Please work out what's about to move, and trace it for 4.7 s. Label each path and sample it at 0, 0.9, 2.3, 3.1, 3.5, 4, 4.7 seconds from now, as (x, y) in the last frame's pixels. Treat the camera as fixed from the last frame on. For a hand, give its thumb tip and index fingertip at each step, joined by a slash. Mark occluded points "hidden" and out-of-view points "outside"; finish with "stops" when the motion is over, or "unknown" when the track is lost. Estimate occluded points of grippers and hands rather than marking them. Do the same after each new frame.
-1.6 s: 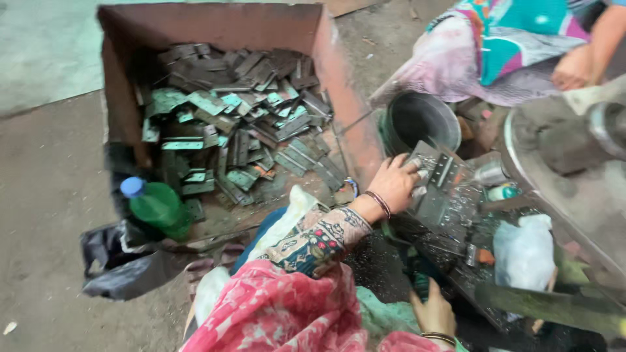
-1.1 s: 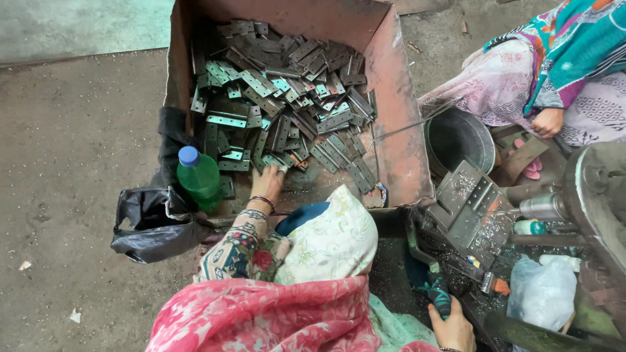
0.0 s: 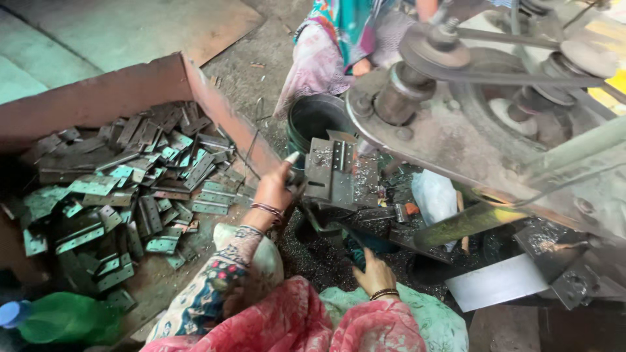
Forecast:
drill press feed lever with green-wrapped grip: (358, 256) (352, 255) (351, 262) (341, 271) (351, 259) (350, 259) (347, 265)
steel hinge: (341, 156) (341, 156) (340, 143) hidden hidden hidden hidden
steel hinge: (296, 179) (335, 184) (336, 175) (335, 160) (335, 167) (335, 203) (341, 195)
left hand: (298, 187)/(293, 158) (334, 204)/(329, 196) (331, 183)/(332, 174) (333, 175)/(331, 170) (332, 190)/(329, 184) (327, 220)/(329, 209) (334, 209)/(328, 184)
right hand: (354, 268)/(366, 248) (347, 265)/(360, 253) (348, 275)/(360, 257) (340, 281)/(354, 263) (349, 273)/(361, 257) (348, 272)/(361, 256) (350, 217)/(350, 204)

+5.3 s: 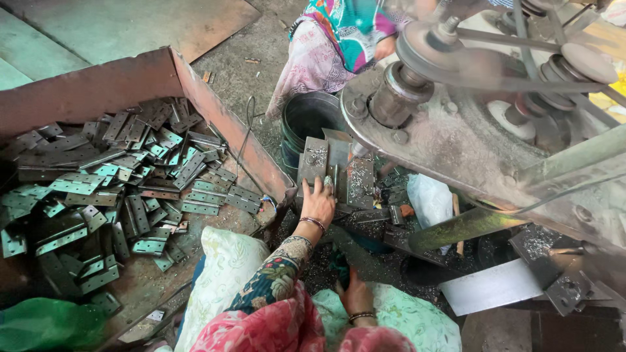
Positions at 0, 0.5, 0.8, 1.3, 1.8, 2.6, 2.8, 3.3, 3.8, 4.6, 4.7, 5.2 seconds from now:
drill press feed lever with green-wrapped grip: (341, 271) (344, 272) (347, 263) (347, 264) (349, 264) (362, 243) (364, 241) (364, 246) (364, 249) (365, 254) stops
steel hinge: (335, 183) (338, 173) (336, 168) (336, 164) (340, 155) stops
left hand: (331, 204)/(328, 198) (336, 188)/(332, 181) (332, 186)/(331, 177) (330, 187)/(329, 179) (338, 183)/(338, 166) (219, 251)/(211, 238) (221, 250)/(211, 237) (187, 240)/(192, 225) (185, 245)/(189, 230) (222, 241)/(219, 229) (220, 243)/(218, 228) (213, 244)/(207, 229)
right hand: (338, 281)/(352, 264) (340, 279)/(353, 261) (346, 278)/(359, 257) (344, 277)/(358, 256) (345, 278)/(359, 260) (357, 258)/(367, 244) (359, 255)/(369, 243) (361, 260)/(371, 242) (358, 263)/(369, 246) (359, 267)/(369, 251) stops

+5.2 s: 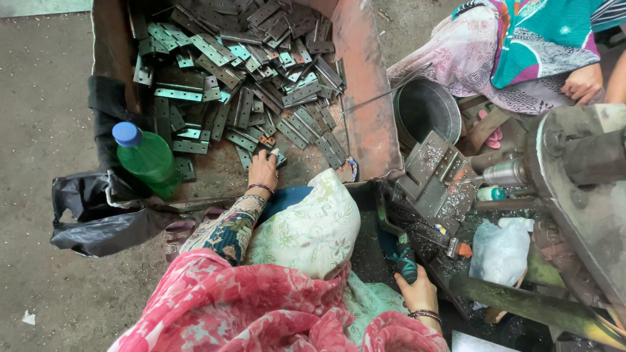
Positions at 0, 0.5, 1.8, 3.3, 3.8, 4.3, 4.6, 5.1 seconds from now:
drill press feed lever with green-wrapped grip: (407, 267) (404, 267) hidden hidden (416, 274) (378, 269) (392, 267) (380, 268)
steel hinge: (448, 165) (448, 165) (448, 165) (448, 165) (448, 165) (462, 153) (459, 151) (458, 148)
steel hinge: hidden hidden (417, 231) (420, 213) (428, 196) (439, 183) (436, 180) (438, 176)
left hand: (273, 171)/(275, 154) (273, 168)/(278, 160) (420, 235)/(420, 213) (406, 212)/(409, 189) (418, 215)/(412, 205) (415, 206)/(420, 193) (415, 202)/(417, 192) (420, 196)/(422, 187)
right hand: (396, 275)/(412, 266) (394, 275)/(410, 266) (413, 249)/(419, 238) (422, 235)/(414, 229) (408, 272)/(423, 261) (368, 274)/(387, 269) (380, 279)/(401, 267) (372, 275)/(390, 269)

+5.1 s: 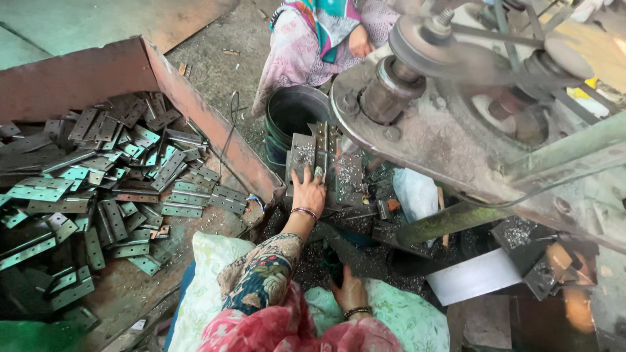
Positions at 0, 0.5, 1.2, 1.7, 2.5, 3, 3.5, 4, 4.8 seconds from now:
steel hinge: (326, 164) (329, 159) (326, 150) (325, 186) (340, 212) (324, 191) (324, 186) (323, 181) (324, 170)
left hand: (321, 189)/(321, 180) (320, 181)/(319, 175) (323, 171)/(321, 166) (320, 212)/(314, 200) (324, 202)/(327, 195) (320, 213)/(320, 197) (326, 212)/(324, 197) (326, 203)/(321, 198) (321, 193)/(318, 188)
right hand: (332, 278)/(345, 262) (327, 279)/(343, 266) (328, 283)/(343, 269) (336, 281)/(349, 270) (351, 224)/(358, 214) (331, 225)/(331, 205) (339, 283)/(352, 255) (338, 281)/(349, 257) (339, 278)/(349, 263)

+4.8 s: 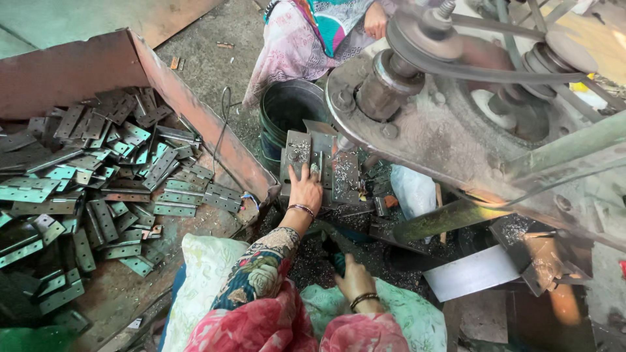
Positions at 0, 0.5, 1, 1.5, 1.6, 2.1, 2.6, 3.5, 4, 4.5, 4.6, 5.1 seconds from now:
steel hinge: (321, 167) (321, 161) (323, 158) (321, 149) (322, 151) (327, 154) (327, 154) (327, 154) (327, 154) (327, 142) (327, 145) (324, 137)
steel hinge: (222, 198) (222, 198) (222, 198) (222, 198) (222, 198) (222, 198) (231, 197) (289, 192) (331, 189) (329, 175) (329, 177) (324, 167)
left hand: (318, 190)/(315, 186) (318, 180)/(317, 172) (319, 173)/(317, 167) (320, 172)/(317, 164) (321, 176)/(319, 167) (231, 201)/(236, 189) (230, 197)/(238, 187) (302, 198)/(311, 176) (325, 212)/(316, 201) (323, 208)/(316, 201) (325, 208)/(320, 198) (319, 198)/(316, 187)
right hand: (338, 275)/(348, 260) (339, 274)/(349, 260) (338, 279)/(348, 258) (327, 282)/(339, 263) (331, 280)/(344, 260) (345, 265)/(358, 246) (343, 268)/(357, 248) (340, 269)/(352, 250) (339, 270)/(351, 259) (338, 274)/(350, 256) (337, 276)/(350, 259) (329, 285)/(342, 266)

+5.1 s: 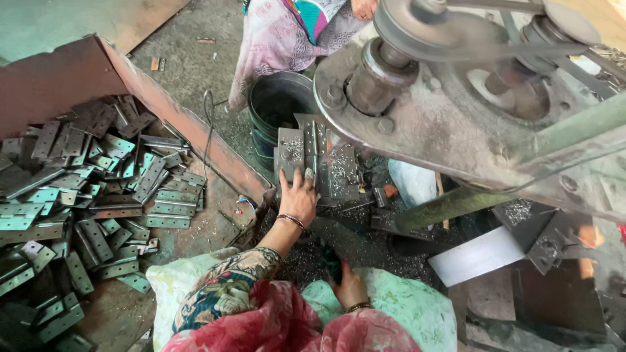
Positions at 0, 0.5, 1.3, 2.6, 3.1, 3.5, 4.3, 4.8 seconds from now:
drill press feed lever with green-wrapped grip: (333, 267) (332, 272) (337, 271) (347, 260) hidden hidden (336, 272) (339, 270)
steel hinge: (315, 171) (316, 166) (317, 159) (331, 199) (354, 215) (324, 204) (323, 180) (319, 170)
left hand: (314, 200)/(310, 189) (315, 189)/(314, 173) (317, 191)/(312, 180) (315, 219)/(317, 204) (330, 205)/(329, 201) (302, 193)/(307, 174) (319, 203)/(315, 194) (315, 197)/(314, 191)
right hand: (331, 285)/(343, 265) (331, 284)/(345, 265) (337, 284)/(349, 261) (346, 276)/(357, 254) (350, 235)/(360, 221) (335, 224)/(337, 201) (337, 287)/(348, 265) (340, 283)/(351, 259)

